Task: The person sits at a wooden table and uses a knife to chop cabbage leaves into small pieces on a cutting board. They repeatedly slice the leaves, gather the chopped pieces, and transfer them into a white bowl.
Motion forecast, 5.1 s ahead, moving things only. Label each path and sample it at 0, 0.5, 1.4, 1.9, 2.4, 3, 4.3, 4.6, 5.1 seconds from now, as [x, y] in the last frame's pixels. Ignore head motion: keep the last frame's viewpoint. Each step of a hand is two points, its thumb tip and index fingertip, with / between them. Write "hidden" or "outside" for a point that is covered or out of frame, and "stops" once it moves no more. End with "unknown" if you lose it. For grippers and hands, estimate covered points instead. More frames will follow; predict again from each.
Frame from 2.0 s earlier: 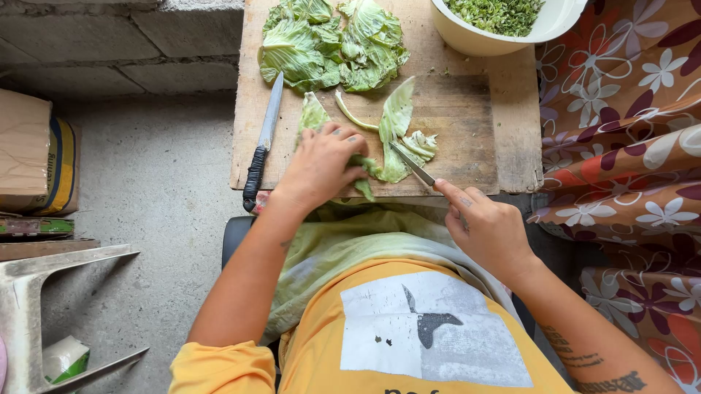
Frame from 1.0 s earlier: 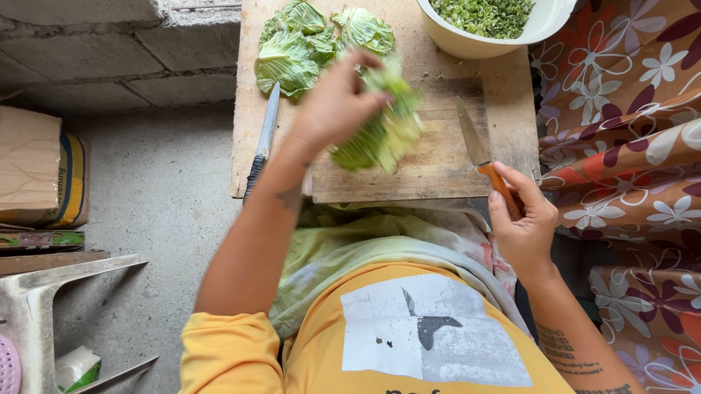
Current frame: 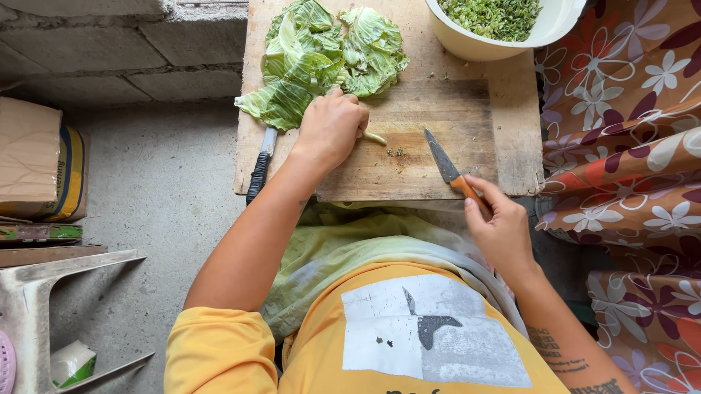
orange-handled knife: [455, 180] [393, 201] [559, 53] [579, 35] [473, 173] [420, 195] [419, 192] stops
pale cabbage stem: [364, 134] [368, 103] [346, 94] [370, 109] [393, 119] [398, 132] [401, 141] [403, 142] [404, 154]
left hand: [355, 129]/[357, 131] [366, 106]/[362, 108] [340, 82]/[357, 77] [365, 101]/[373, 97] [395, 133]/[392, 109] [401, 146]/[392, 121] [404, 155]/[395, 131] [407, 159]/[398, 134] [399, 147]/[387, 126]
right hand: [468, 201]/[469, 177] [413, 219]/[405, 198] [594, 74]/[578, 56] [589, 52]/[588, 43] [469, 198]/[478, 182] [427, 209]/[418, 171] [423, 207]/[420, 171] [425, 205]/[422, 174] [425, 206]/[422, 182]

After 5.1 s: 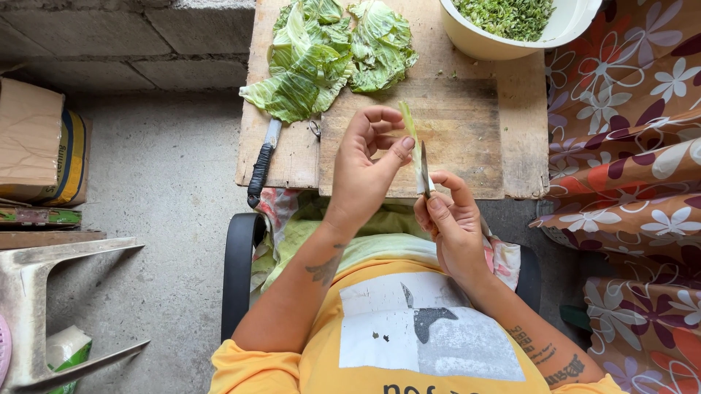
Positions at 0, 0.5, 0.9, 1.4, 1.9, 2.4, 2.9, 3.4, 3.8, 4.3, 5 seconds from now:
orange-handled knife: [426, 184] [423, 186] [424, 184] [426, 178] [424, 175] [423, 173] [421, 170] [423, 155] [430, 123] [430, 123] [462, 143]
pale cabbage stem: [416, 148] [413, 156] [414, 159] [419, 166] [424, 169] [429, 175] [432, 180] [444, 177] [441, 151] [430, 145] [418, 137]
thin curved cabbage stem strip: hidden hidden hidden hidden hidden hidden hidden [420, 188] [356, 126] [328, 142] [328, 142]
left hand: [409, 140]/[399, 119] [410, 145]/[418, 126] [410, 149]/[418, 130] [410, 144]/[420, 132] [407, 143]/[417, 139] [406, 139]/[408, 128] [406, 142]/[413, 129] [410, 140]/[418, 130] [358, 128]/[367, 122] [431, 153]/[422, 132] [406, 147]/[409, 141]
right hand: [433, 201]/[430, 177] [429, 204]/[422, 174] [428, 201]/[425, 175] [431, 196]/[429, 170] [431, 194]/[426, 163] [427, 188]/[424, 160] [426, 186]/[423, 155] [431, 170]/[427, 148] [444, 143]/[437, 116] [436, 139]/[432, 118] [476, 164]/[470, 141]

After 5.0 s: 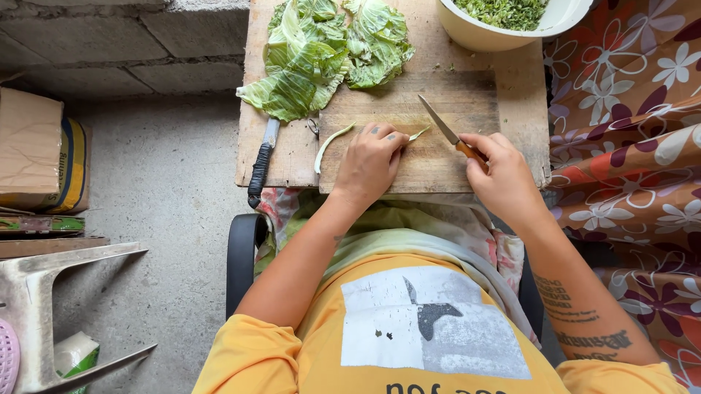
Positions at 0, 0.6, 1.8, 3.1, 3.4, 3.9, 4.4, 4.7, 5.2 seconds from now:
orange-handled knife: [457, 141] [456, 140] [436, 137] [427, 135] [427, 135] [428, 136] [424, 137] [422, 135] [430, 132]
left hand: [401, 147]/[404, 141] [390, 148]/[424, 137] [393, 152]/[420, 137] [397, 140]/[414, 128] stops
right hand: [471, 162]/[464, 139] [463, 161]/[463, 137] [446, 167]/[438, 139] [436, 163]/[430, 136] [437, 164]/[431, 135] [437, 163]/[432, 137] [434, 166]/[428, 139] [432, 163]/[427, 135] [438, 160]/[434, 132]

